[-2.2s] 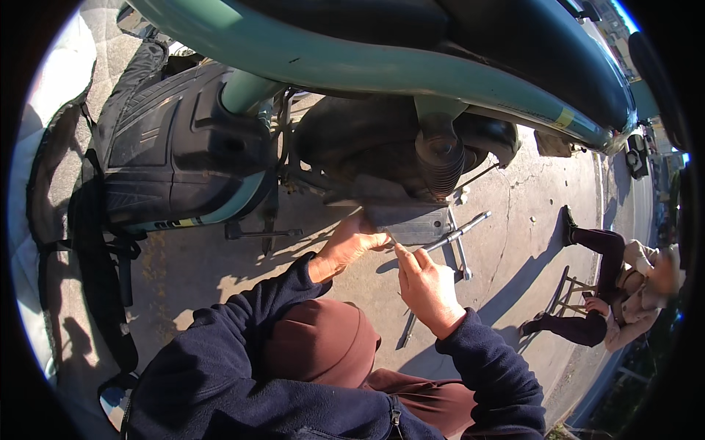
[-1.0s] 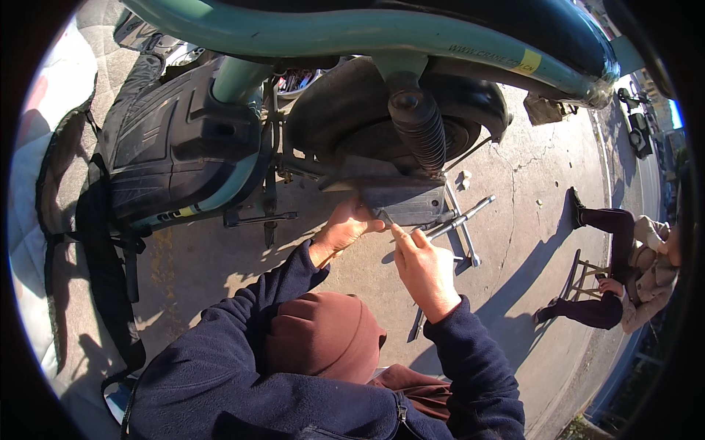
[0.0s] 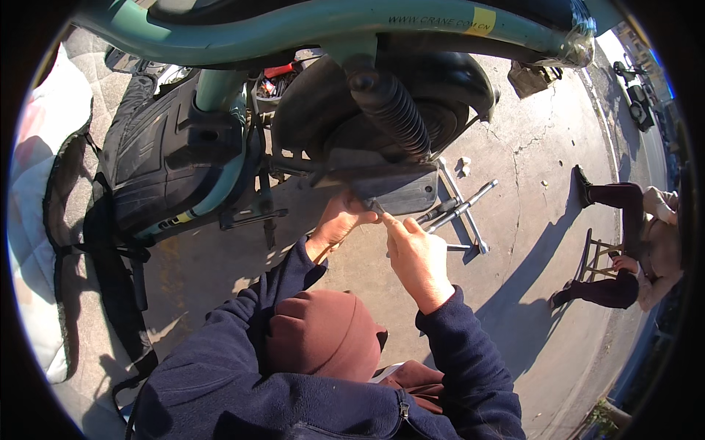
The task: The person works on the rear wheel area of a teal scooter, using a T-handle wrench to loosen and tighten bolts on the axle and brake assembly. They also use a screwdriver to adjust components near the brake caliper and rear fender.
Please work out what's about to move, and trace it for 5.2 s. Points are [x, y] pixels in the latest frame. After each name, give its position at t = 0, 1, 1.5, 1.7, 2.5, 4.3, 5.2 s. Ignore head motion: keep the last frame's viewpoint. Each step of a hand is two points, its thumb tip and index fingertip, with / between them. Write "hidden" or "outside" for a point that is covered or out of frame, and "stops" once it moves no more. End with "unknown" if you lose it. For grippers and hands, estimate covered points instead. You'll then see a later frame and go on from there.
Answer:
small yellow-handled screwdriver: [387, 218] [402, 272] [401, 279] stops
large black-handled screwdriver: [434, 213] [434, 213] [438, 226] [440, 233] [447, 256] hidden [386, 168]
left hand: [375, 218]/[373, 193] [360, 187]/[358, 195] [352, 181]/[351, 191] [351, 181]/[350, 189] [356, 198]/[361, 195] [365, 197]/[361, 194] [370, 196]/[375, 192]
right hand: [395, 233]/[390, 214] [399, 281]/[402, 277] [427, 215]/[428, 213] [425, 206]/[426, 207] [446, 255]/[441, 255] [361, 166]/[388, 153] [415, 192]/[397, 170]

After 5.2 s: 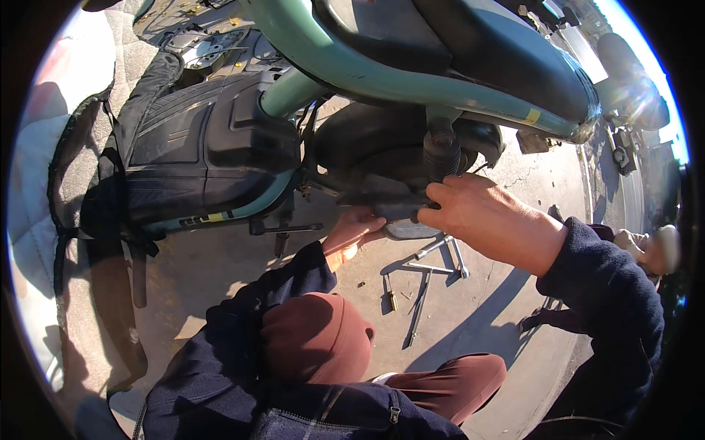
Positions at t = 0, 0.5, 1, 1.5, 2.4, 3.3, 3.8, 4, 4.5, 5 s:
left hand: [385, 219]/[389, 216] [377, 227]/[378, 218] [399, 222]/[402, 213] [389, 223]/[395, 217] [396, 223]/[400, 214] [400, 219]/[399, 212] [400, 216]/[401, 206] [396, 218]/[397, 208] [400, 215]/[402, 205] [398, 211]/[401, 202]
right hand: [444, 224]/[432, 204] [447, 225]/[431, 215] [425, 220]/[446, 208] [435, 233]/[426, 224] [431, 237]/[424, 230] [437, 229]/[431, 221] [427, 227]/[434, 215] [427, 237]/[426, 226] [428, 226]/[432, 213] [439, 232]/[439, 231]

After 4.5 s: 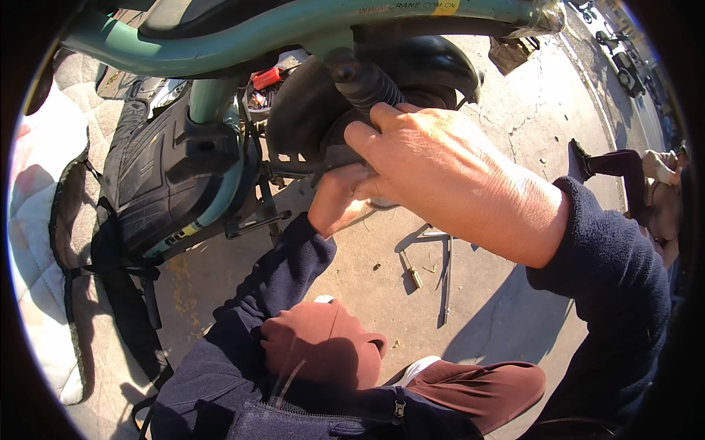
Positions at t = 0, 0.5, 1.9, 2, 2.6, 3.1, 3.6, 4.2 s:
large black-handled screwdriver: hidden hidden [487, 187] [487, 186] [458, 171] [453, 162] [439, 163] hidden
left hand: [378, 182]/[378, 171] [373, 177]/[375, 167] [342, 250]/[345, 246] [336, 255]/[338, 250] [276, 275]/[273, 270] [370, 199]/[385, 187] [385, 190]/[388, 175] [437, 183]/[437, 156]
right hand: [373, 182]/[370, 164] [388, 185]/[393, 184] [521, 186]/[523, 190] [519, 185]/[522, 188] [476, 181]/[476, 173] [468, 173]/[480, 166] [471, 167]/[462, 150] [451, 162]/[433, 151]

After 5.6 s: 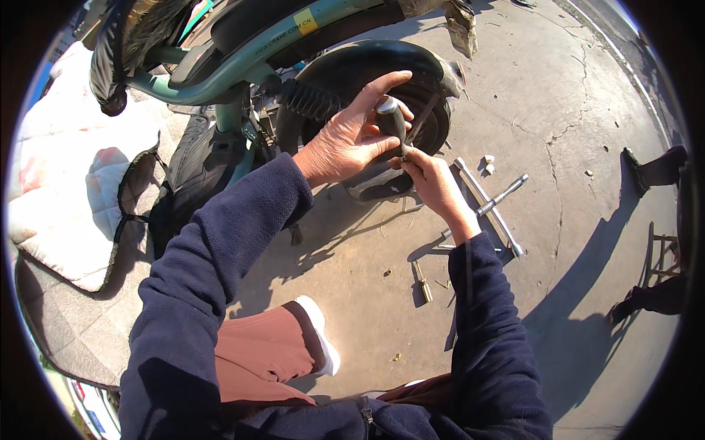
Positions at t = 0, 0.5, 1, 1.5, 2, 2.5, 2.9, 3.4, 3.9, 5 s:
large black-handled screwdriver: [397, 134] [389, 128] [390, 133] [396, 137] [397, 137] [395, 135] [426, 127] [421, 129] [406, 130] [375, 240]
black plastic swingarm cover: [380, 183] [380, 183] [380, 183] [380, 183] [380, 183] [380, 183] [380, 183] [376, 175] [366, 185] [266, 270]
left hand: [398, 150]/[404, 77] [399, 144]/[397, 98] [393, 129]/[407, 108] [398, 127]/[417, 95] [410, 127]/[407, 76] [410, 123]/[377, 97] [360, 193]/[363, 211] [368, 182]/[379, 184] [363, 199]/[371, 199] [265, 283]/[270, 286]
right hand: [400, 166]/[396, 155] [394, 160]/[410, 160] [405, 159]/[403, 149] [415, 153]/[416, 142] [411, 155]/[416, 145] [415, 157]/[419, 146] [417, 152]/[422, 144] [425, 155]/[421, 137] [409, 155]/[414, 138] [372, 248]/[374, 235]

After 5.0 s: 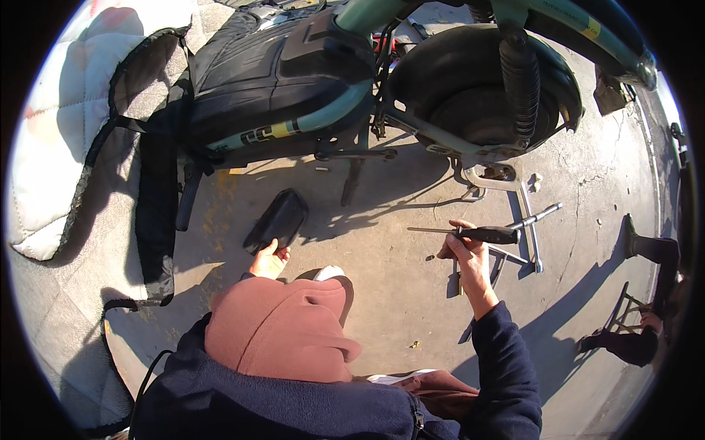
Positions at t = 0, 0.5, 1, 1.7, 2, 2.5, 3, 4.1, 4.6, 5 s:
large black-handled screwdriver: [471, 233] [640, 308] hidden [537, 309] [579, 305] [570, 354] stops
black plastic swingarm cover: [278, 222] [274, 215] [292, 199] [292, 199] [292, 199] [292, 199] hidden hidden hidden hidden
T-handle socket wrench: [497, 273] [497, 273] [497, 273] [497, 273] [497, 273] [490, 287] [561, 321] [520, 236] [545, 248] [514, 238]
left hand: [272, 237]/[277, 242] [269, 231]/[267, 229] [400, 209]/[408, 232] [393, 252]/[387, 253] [410, 262]/[404, 263] [398, 280]/[392, 279] [429, 277]/[421, 276] [504, 242]/[481, 246] [546, 273]/[519, 334] [503, 263]/[496, 281]
right hand: [451, 236]/[452, 221] [442, 240]/[443, 228] [416, 261]/[415, 245] [411, 284]/[419, 285] [446, 277]/[459, 273] [495, 256]/[495, 252] [566, 293]/[562, 299] [499, 288]/[488, 285] [483, 289]/[492, 280] [518, 296]/[536, 277]

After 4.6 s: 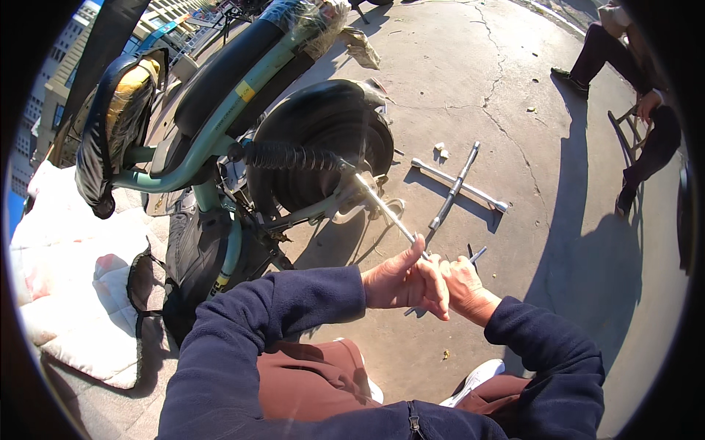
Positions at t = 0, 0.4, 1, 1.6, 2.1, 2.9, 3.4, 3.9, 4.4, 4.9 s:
T-handle socket wrench: [397, 220] [401, 228] [399, 230] [394, 243] [396, 239] [394, 241] [394, 243] [383, 245] [380, 237] [379, 237]
left hand: [416, 234]/[437, 297] [431, 246]/[438, 263] [430, 244]/[430, 259] [416, 249]/[412, 263] [427, 254]/[425, 266] [423, 257]/[413, 266] [417, 255]/[419, 275] [415, 268]/[418, 281] [409, 259]/[412, 274] [410, 257]/[413, 271]
right hand: [431, 278]/[432, 265] [464, 257]/[458, 231] [457, 289]/[459, 260] [418, 333]/[412, 318] [432, 301]/[448, 271] [415, 339]/[421, 341] [422, 324]/[423, 301] [418, 295]/[418, 289] [410, 288]/[408, 283] [416, 281]/[404, 284]

